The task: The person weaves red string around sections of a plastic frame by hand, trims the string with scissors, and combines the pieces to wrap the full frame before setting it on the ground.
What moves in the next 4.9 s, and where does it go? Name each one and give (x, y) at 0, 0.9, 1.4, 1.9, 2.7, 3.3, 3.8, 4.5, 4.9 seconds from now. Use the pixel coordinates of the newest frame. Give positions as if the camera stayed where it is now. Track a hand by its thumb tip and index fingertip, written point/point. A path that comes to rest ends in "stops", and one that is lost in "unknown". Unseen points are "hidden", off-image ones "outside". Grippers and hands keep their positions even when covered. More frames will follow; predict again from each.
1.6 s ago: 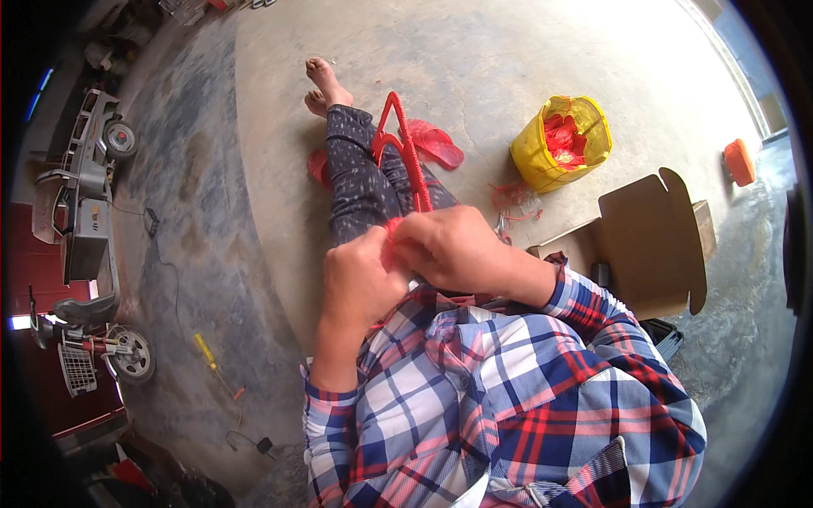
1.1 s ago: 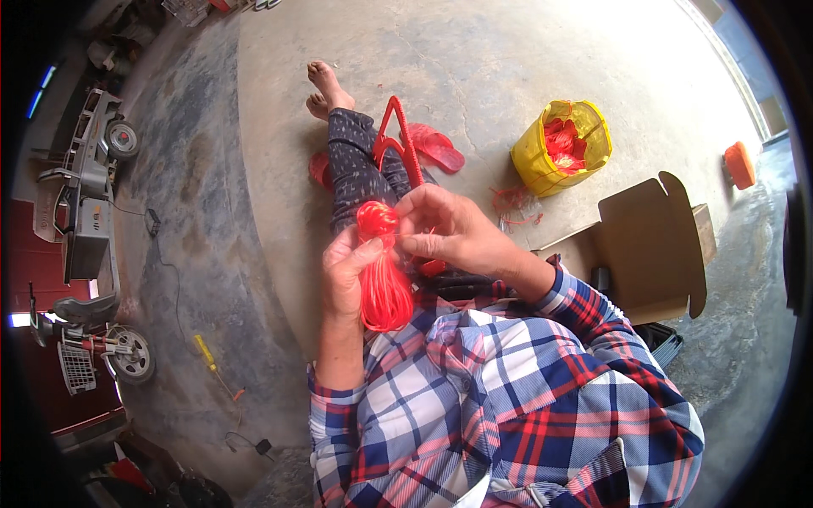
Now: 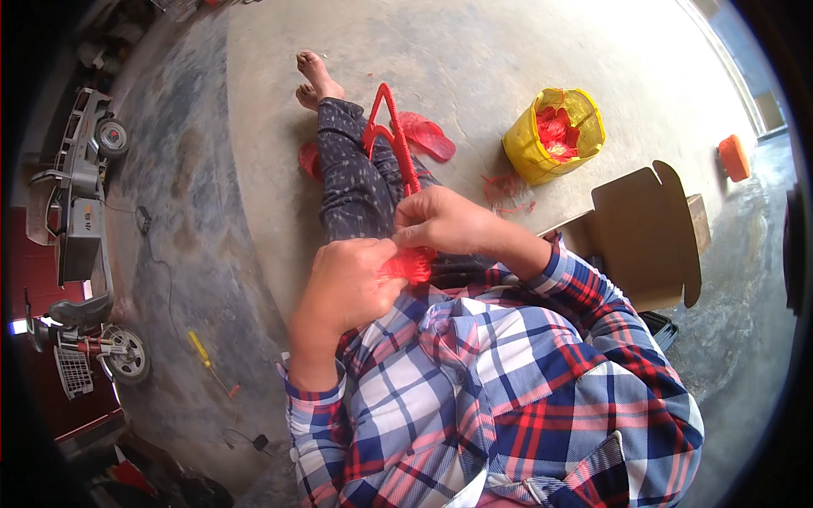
bundle of red plastic string: (406, 264) (385, 273) (553, 180) (523, 203) (554, 149) (559, 130) stops
red square frame with inner ring: (399, 163) (399, 163) (399, 163) (401, 174) (365, 99) (340, 187) (347, 176) (348, 172) (321, 173)
left hand: (400, 276)/(392, 261) (390, 237)/(401, 209) (372, 224)/(379, 214) (425, 215)/(416, 196) (435, 239)/(391, 196) (433, 269)/(390, 242) (435, 284)/(395, 255) (440, 289)/(399, 258) (442, 287)/(400, 256)
right hand: (396, 240)/(406, 240) (394, 265)/(387, 187) (586, 118)/(551, 112) (535, 153)/(520, 151) (562, 131)/(565, 134) (426, 203)/(417, 208) (418, 177)/(417, 184) (419, 155)/(410, 166) (420, 129)/(401, 145)

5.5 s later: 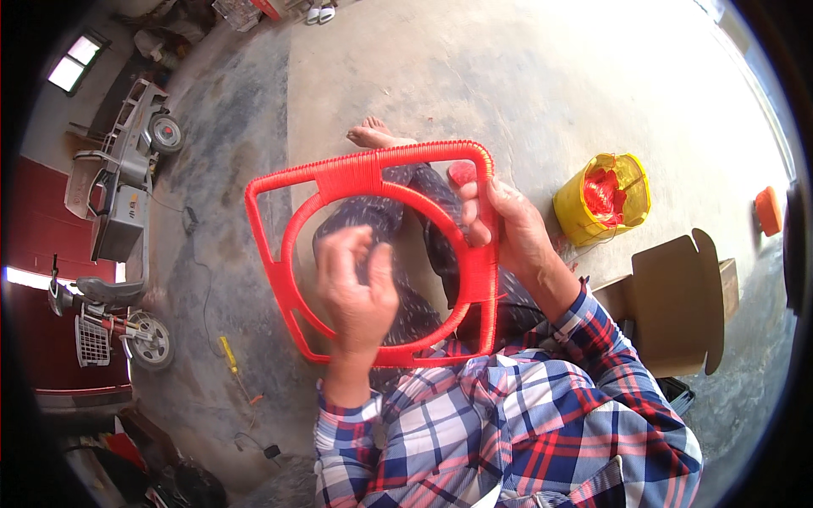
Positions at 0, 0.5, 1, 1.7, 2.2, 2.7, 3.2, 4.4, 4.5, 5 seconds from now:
red square frame with inner ring: (375, 262) (362, 275) (356, 289) (367, 288) (367, 289) (365, 291) (365, 293) (380, 282) (381, 279) (387, 273)
left hand: (383, 248)/(367, 232) (330, 175)/(336, 177) (338, 179)/(336, 190) (350, 217)/(335, 211) (341, 220)/(338, 212) (349, 194)/(353, 192) (347, 189)/(355, 189) (282, 189)/(283, 192) (283, 179)/(283, 185) (302, 156)/(303, 158)
right hand: (498, 180)/(469, 192) (495, 196)/(461, 208) (483, 196)/(455, 209) (469, 194)/(441, 213) (467, 197)/(440, 213) (465, 196)/(442, 210) (465, 195)/(442, 207) (474, 164)/(461, 165) (433, 143)/(432, 125) (394, 169)/(391, 164)

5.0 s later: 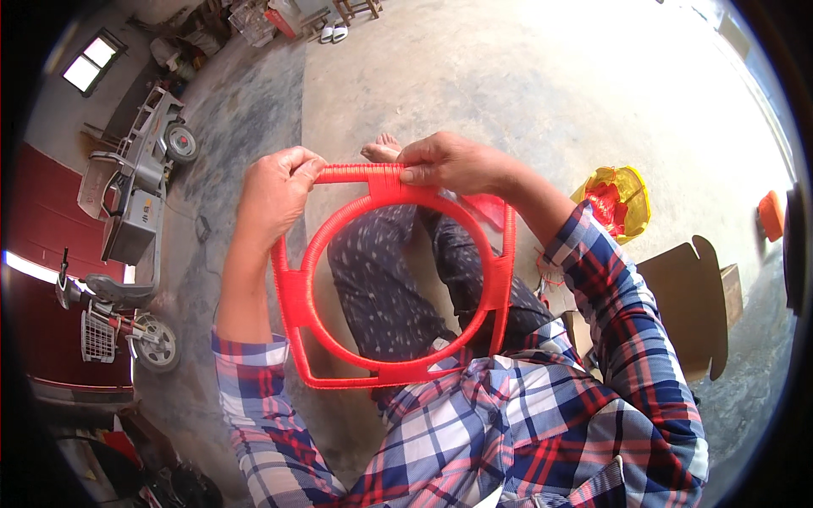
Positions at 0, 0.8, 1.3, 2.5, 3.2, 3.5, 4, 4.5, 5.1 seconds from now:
red square frame with inner ring: (394, 277) (417, 253) (401, 247) (369, 260) (375, 281) (394, 284) (388, 289) (390, 289) (395, 291)
left hand: (318, 163)/(318, 166) (314, 204)/(332, 207) (296, 229)/(306, 226) (293, 319)/(303, 307) (280, 334)/(291, 321) (365, 301)/(336, 280) (452, 292)/(450, 289) (452, 292)/(450, 288) (443, 286)/(452, 292)
right hand: (403, 178)/(401, 174) (452, 152)/(455, 170) (477, 145)/(475, 135) (458, 286)/(447, 283) (480, 244)/(465, 238) (465, 267)/(450, 263) (463, 276)/(448, 262) (464, 278)/(448, 266) (475, 268)/(456, 267)

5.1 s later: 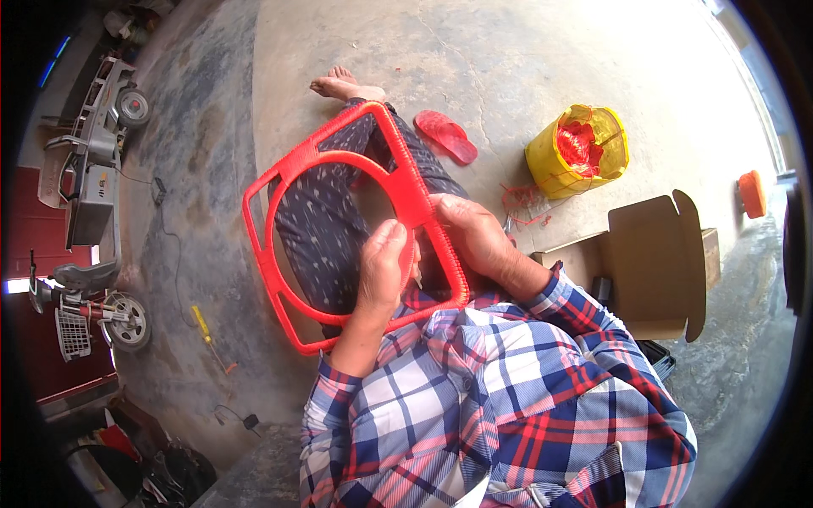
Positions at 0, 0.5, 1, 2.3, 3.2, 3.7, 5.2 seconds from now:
red square frame with inner ring: (348, 234) (346, 236) (348, 235) (350, 233) (327, 236) (335, 232) (345, 216)
left hand: (404, 225)/(414, 232) (402, 223)/(411, 235) (404, 218)/(416, 233) (418, 225)/(419, 243) (416, 271)/(398, 274) (303, 272)/(290, 263) (360, 291)/(336, 266)
right hand: (441, 204)/(419, 203) (436, 214)/(437, 218) (431, 204)/(427, 219) (428, 176)/(421, 187) (423, 215)/(413, 211) (433, 209)/(423, 207) (427, 163)/(417, 168)

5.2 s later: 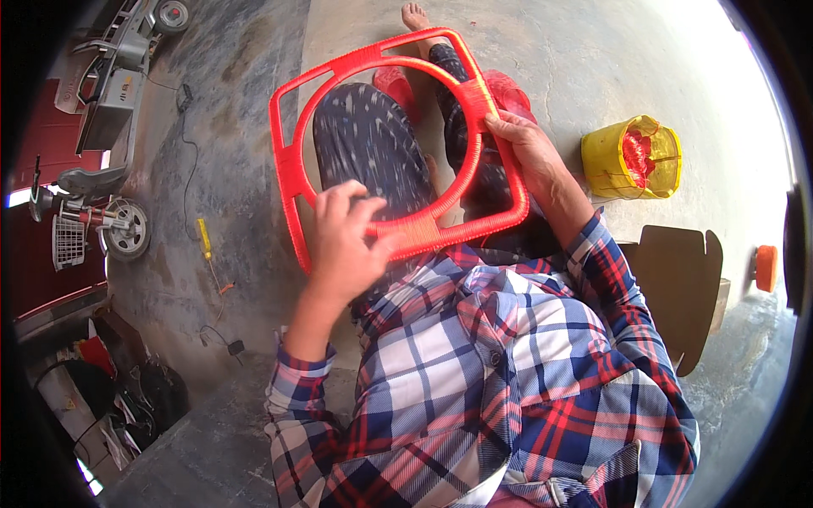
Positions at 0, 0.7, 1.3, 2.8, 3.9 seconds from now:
red square frame with inner ring: (389, 146) (393, 140) (240, 276) (305, 380) (298, 375)
left hand: (388, 229)/(369, 195) (417, 250)/(397, 209) (298, 275)/(270, 279) (364, 374)/(344, 374) (330, 336)/(316, 330)
right hand: (491, 114)/(478, 117) (483, 95)/(468, 103) (521, 114)/(502, 115) (521, 121)/(507, 123) (581, 252)/(573, 243)

